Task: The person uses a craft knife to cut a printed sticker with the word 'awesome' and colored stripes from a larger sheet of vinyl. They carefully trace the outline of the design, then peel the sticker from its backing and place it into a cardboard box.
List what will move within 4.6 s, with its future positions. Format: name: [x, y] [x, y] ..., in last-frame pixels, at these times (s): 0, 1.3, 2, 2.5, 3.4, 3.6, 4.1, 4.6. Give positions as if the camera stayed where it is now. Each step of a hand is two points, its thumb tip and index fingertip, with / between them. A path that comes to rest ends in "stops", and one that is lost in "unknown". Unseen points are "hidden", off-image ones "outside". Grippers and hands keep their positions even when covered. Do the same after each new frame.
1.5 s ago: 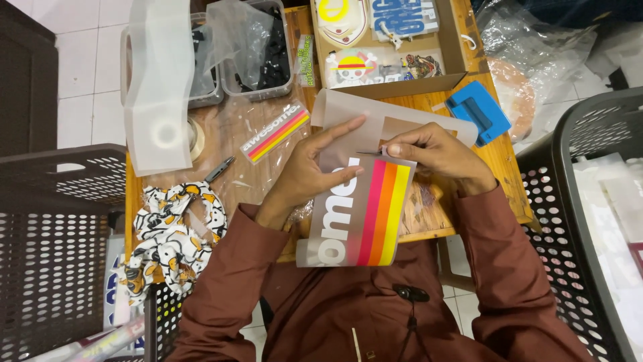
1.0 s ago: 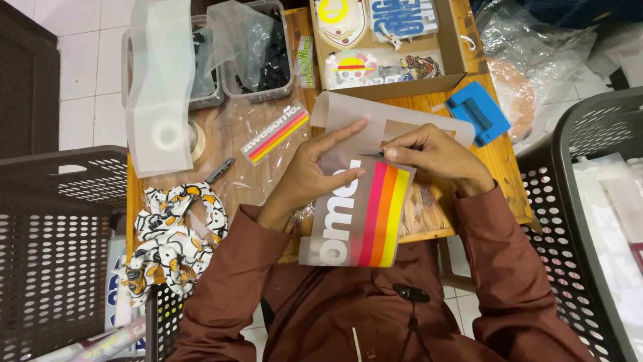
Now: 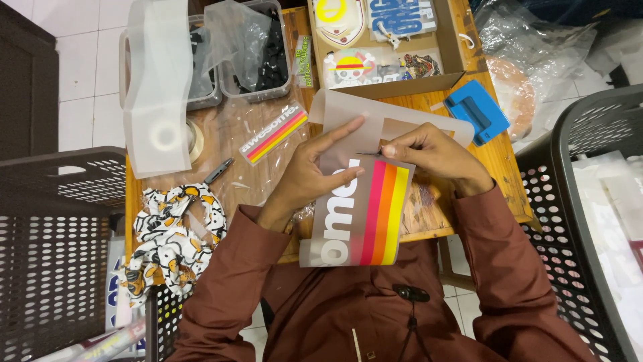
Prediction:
pink-handled thread snips: [385, 152] [377, 153] [374, 153] [371, 157] [370, 162] [369, 160] [366, 161] [376, 160]
large striped 'awesome' sticker: [360, 212] [363, 213] [365, 215] [366, 213] [369, 217] [370, 217] [372, 219] [362, 219]
curled translucent vinyl sheet: [390, 119] [392, 120] [395, 126] [398, 124] [404, 131] [401, 127] [406, 128] [398, 127]
left hand: [363, 174]/[362, 120] [367, 177]/[366, 120] [356, 171]/[358, 124] [353, 174]/[359, 128] [360, 176]/[365, 132] [359, 178]/[365, 130] [362, 180]/[370, 135] [353, 178]/[360, 131]
right hand: [381, 151]/[367, 154] [380, 150]/[367, 154] [371, 152]/[362, 164] [370, 153]/[362, 166] [372, 159]/[373, 168] [371, 159]/[366, 165] [368, 160]/[359, 165] [377, 158]/[370, 162]

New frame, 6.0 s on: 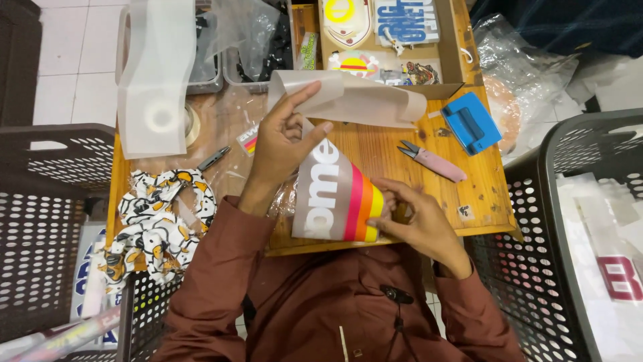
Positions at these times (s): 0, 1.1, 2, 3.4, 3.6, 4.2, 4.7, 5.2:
pink-handled thread snips: [434, 163] [434, 163] [434, 163] [434, 163] [434, 163] [434, 163] [430, 161] [507, 62]
large striped 'awesome' sticker: [340, 199] [352, 164] stops
curled translucent vinyl sheet: [347, 100] [364, 172] [321, 183] [153, 51] stops
small striped 'awesome' sticker: [248, 141] [248, 141] [248, 141] [248, 141] [248, 141] [248, 141] [300, 147] [302, 163]
left hand: [329, 127]/[314, 82] [279, 225]/[284, 185] [275, 204]/[276, 166] [125, 36]/[99, 37] [123, 30]/[99, 33] [295, 147]/[293, 106] [314, 134]/[318, 114] [345, 106]/[346, 68]
right hand: [372, 228]/[372, 182] [408, 201]/[481, 125] [386, 208]/[376, 179] [410, 174]/[406, 165] [411, 173]/[408, 166] [354, 208]/[376, 160] [430, 175]/[433, 158] [505, 72]/[513, 68]

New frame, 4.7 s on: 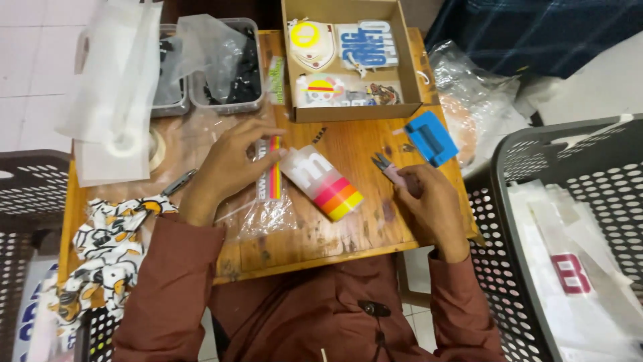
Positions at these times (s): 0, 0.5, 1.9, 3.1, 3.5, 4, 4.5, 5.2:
pink-handled thread snips: [395, 176] [458, 84] [431, 106] stops
open cardboard box of stickers: [348, 60] [348, 60] [348, 60] [341, 64] [343, 63] [333, 55] stops
left hand: [282, 154]/[285, 135] [311, 127]/[310, 91] [305, 121]/[296, 115] [304, 122]/[296, 115] [305, 121]/[297, 106] [296, 110]/[291, 105] [290, 102]/[279, 109] [306, 150]/[293, 152]
right hand: [396, 189]/[398, 173] [455, 93]/[462, 89] [416, 76]/[412, 76] outside/[401, 3] outside outside outside [420, 130]/[428, 121]

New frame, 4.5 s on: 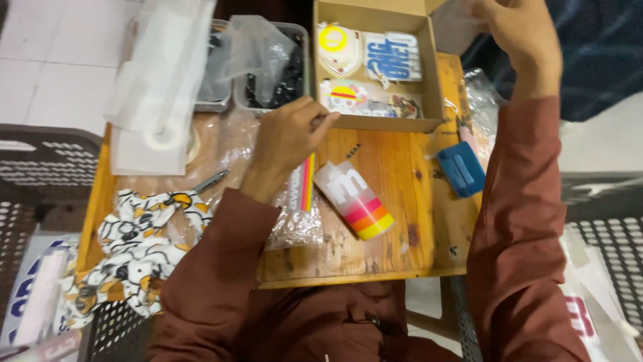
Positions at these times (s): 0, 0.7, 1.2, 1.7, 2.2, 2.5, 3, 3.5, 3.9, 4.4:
large striped 'awesome' sticker: [354, 199] [354, 199] [369, 186] [348, 117] [359, 125] [359, 122] [366, 121] [362, 119] [353, 132] [355, 132]
left hand: [336, 117]/[323, 123] [347, 169]/[331, 167] [348, 176]/[349, 162] [318, 105]/[311, 97] [355, 150]/[349, 96] [358, 162]/[358, 104] [367, 146]/[361, 106] [368, 144]/[361, 95] [338, 137]/[327, 82] [326, 128]/[316, 84]
right hand: [475, 8]/[479, 9] [454, 159]/[462, 151] [406, 155]/[400, 136] [374, 180]/[376, 112] [387, 133]/[377, 125] [372, 151]/[378, 115] [385, 126]/[388, 100] [375, 138]/[391, 94] [380, 154]/[385, 132] [387, 147]/[393, 135]

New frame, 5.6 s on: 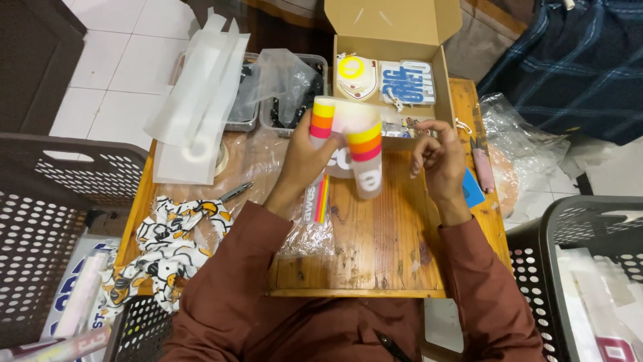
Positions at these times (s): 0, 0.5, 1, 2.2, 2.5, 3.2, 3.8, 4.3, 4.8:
large striped 'awesome' sticker: [348, 144] [325, 165] [370, 165] [280, 107] [262, 133] [286, 159] [265, 173] stops
small striped 'awesome' sticker: [316, 197] [316, 197] [316, 197] [316, 197] [318, 192] [363, 185] [369, 190] stops
left hand: [344, 142]/[334, 117] [342, 130]/[343, 122] [365, 159]/[347, 130] [294, 96]/[284, 80] [264, 130]/[263, 113] [299, 174]/[291, 138] [357, 194]/[370, 179] [364, 197]/[371, 189] [357, 168]/[364, 161]
right hand: [452, 132]/[423, 124] [382, 166]/[375, 137] [398, 168]/[390, 124] [340, 182]/[341, 170] [315, 183]/[322, 154] [386, 195]/[394, 192] [394, 196]/[394, 188] [392, 87]/[402, 90] [350, 87]/[355, 58]

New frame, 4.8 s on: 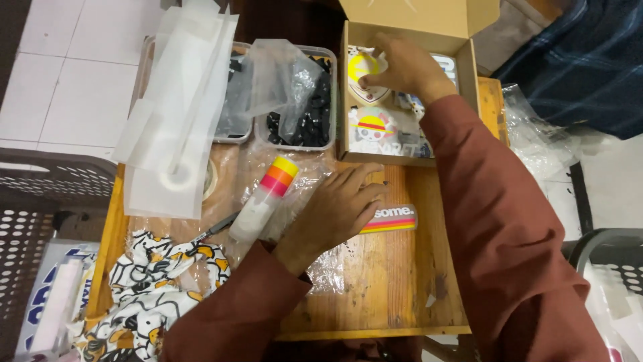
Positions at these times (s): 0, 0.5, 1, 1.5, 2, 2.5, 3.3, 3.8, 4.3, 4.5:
yellow smiley sticker: [363, 68] [369, 73] [416, 49] [394, 101] [385, 105] stops
left hand: [376, 199]/[384, 191] [376, 199]/[384, 190] [373, 189]/[381, 183] [371, 192]/[378, 186] [371, 190]/[377, 186] [363, 187]/[372, 180] stops
right hand: [362, 85]/[369, 49] [371, 78]/[382, 56] [419, 48]/[423, 21] [395, 97]/[391, 82] [385, 70]/[393, 67] [378, 61]/[384, 62] [360, 80]/[385, 63] [358, 86]/[375, 52] [367, 91]/[380, 45] [374, 73]/[381, 44]

